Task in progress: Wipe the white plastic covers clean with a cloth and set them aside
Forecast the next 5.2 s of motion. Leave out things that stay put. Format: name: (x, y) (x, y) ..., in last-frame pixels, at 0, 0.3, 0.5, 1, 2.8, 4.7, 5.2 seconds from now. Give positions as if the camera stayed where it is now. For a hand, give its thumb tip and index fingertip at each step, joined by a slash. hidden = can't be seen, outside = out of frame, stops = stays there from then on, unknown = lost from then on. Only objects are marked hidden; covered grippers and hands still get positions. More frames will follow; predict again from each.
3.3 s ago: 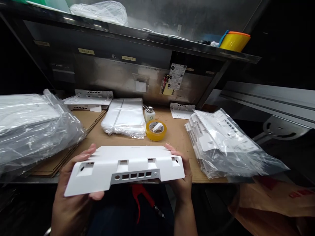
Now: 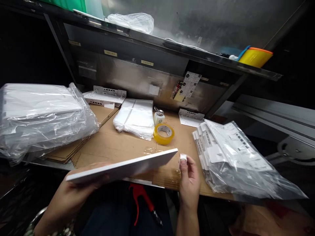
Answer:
white plastic cover: (121, 163) (122, 164) (123, 164) (120, 165) hidden (130, 150) (126, 148)
small white cloth: (183, 159) (184, 161) (182, 164) (152, 164) (183, 153) (150, 163) (157, 156)
right hand: (183, 160)/(182, 156) (183, 163)/(185, 156) (178, 165)/(180, 158) (150, 161)/(147, 158) (183, 155)/(186, 153) (152, 167)/(152, 160) (162, 159)/(161, 154)

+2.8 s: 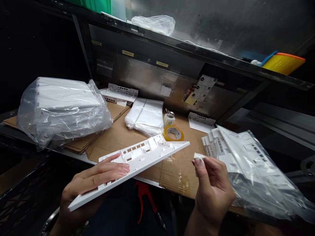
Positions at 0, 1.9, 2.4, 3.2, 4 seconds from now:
white plastic cover: hidden (144, 149) (139, 147) (139, 144) (132, 146)
small white cloth: (199, 159) (168, 165) (175, 158) (181, 148) (175, 152)
right hand: (197, 161)/(201, 159) (166, 169)/(166, 161) (175, 162)/(173, 157) (177, 155)/(180, 144) (177, 159)/(174, 146)

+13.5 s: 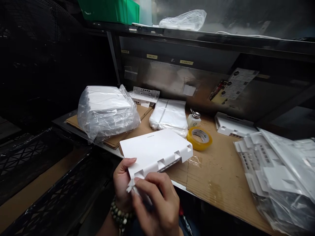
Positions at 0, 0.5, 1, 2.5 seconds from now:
white plastic cover: (160, 158) (164, 164) (171, 165) (159, 156)
small white cloth: (134, 186) (225, 166) (237, 171) (159, 186)
right hand: (140, 190)/(137, 183) (229, 163)/(219, 161) (239, 170)/(236, 168) (166, 187)/(161, 180)

